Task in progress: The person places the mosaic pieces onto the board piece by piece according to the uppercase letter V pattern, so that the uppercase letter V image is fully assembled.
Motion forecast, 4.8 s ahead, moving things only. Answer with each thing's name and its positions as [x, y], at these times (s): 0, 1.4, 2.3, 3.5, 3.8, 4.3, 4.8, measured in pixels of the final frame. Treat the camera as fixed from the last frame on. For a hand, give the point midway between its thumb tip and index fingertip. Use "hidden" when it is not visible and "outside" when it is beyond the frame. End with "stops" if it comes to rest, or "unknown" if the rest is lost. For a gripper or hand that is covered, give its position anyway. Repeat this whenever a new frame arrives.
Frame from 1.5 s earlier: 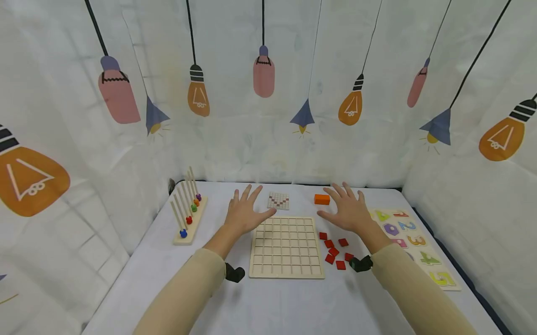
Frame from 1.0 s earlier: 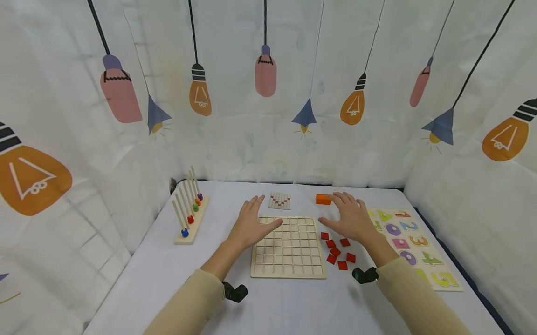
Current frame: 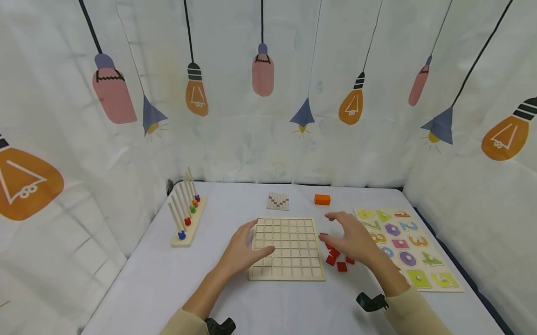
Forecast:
red square mosaic tile: [341, 267] [341, 267] [341, 264] [334, 254] [330, 253] [325, 252] [316, 252]
left hand: [256, 235] [250, 259] [251, 262] unknown
right hand: [315, 228] [333, 266] [333, 268] [325, 259] [322, 257] [316, 256] [307, 255]

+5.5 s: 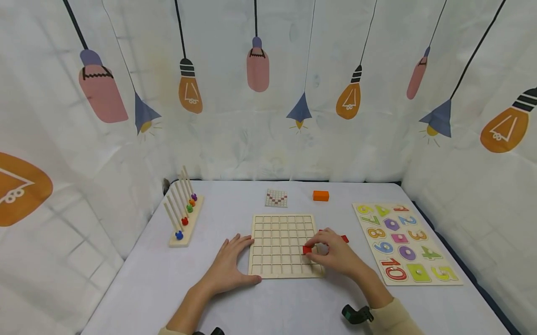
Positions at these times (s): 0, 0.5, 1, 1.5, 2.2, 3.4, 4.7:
red square mosaic tile: [306, 249] [301, 251] [295, 254] [289, 257] stops
right hand: [298, 255] [292, 256] [286, 259] [279, 263] [276, 263] [281, 257] [315, 253]

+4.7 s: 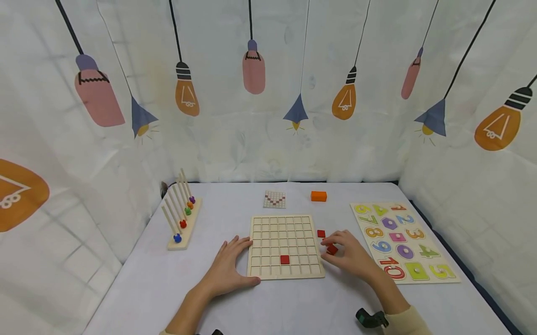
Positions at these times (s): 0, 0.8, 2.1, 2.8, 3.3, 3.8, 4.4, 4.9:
red square mosaic tile: [348, 254] [348, 254] [349, 253] [344, 250] [337, 249] [328, 248] [313, 247] [304, 248]
right hand: [314, 254] [332, 256] [339, 258] [334, 255] [327, 253] [318, 252] [303, 252] [293, 252]

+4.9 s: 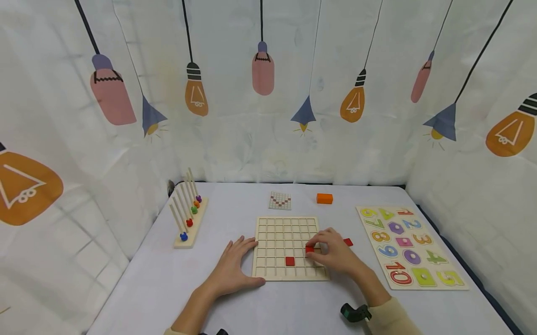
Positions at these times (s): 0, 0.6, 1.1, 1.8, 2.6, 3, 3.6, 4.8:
red square mosaic tile: [310, 249] [299, 249] [289, 250] [280, 250] stops
right hand: [298, 254] [288, 255] [277, 256] [268, 256] [268, 256] [269, 256] [276, 254] [297, 253]

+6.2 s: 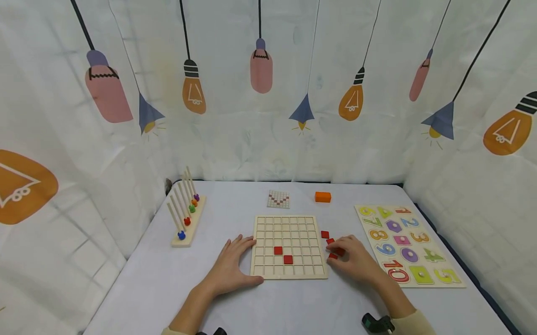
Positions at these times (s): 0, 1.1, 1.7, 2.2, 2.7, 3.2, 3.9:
red square mosaic tile: [333, 256] [333, 255] [326, 250] [319, 248] [313, 248] [304, 248] [295, 247]
right hand: [319, 258] [323, 258] [317, 254] [310, 253] [302, 253] [293, 253] [284, 251]

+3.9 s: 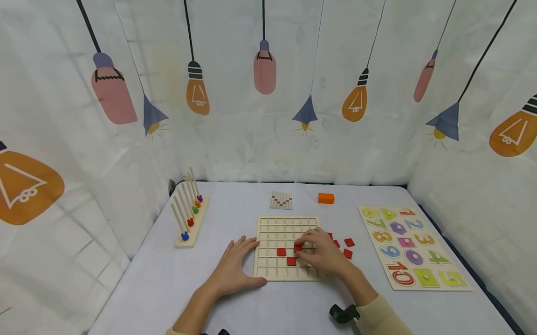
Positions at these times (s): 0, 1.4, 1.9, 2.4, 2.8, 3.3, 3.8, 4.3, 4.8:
red square mosaic tile: [298, 248] [278, 243] [273, 243] stops
right hand: [287, 253] [267, 247] [261, 246] [260, 246] [260, 246] [262, 245] [272, 246] [282, 248] [291, 248]

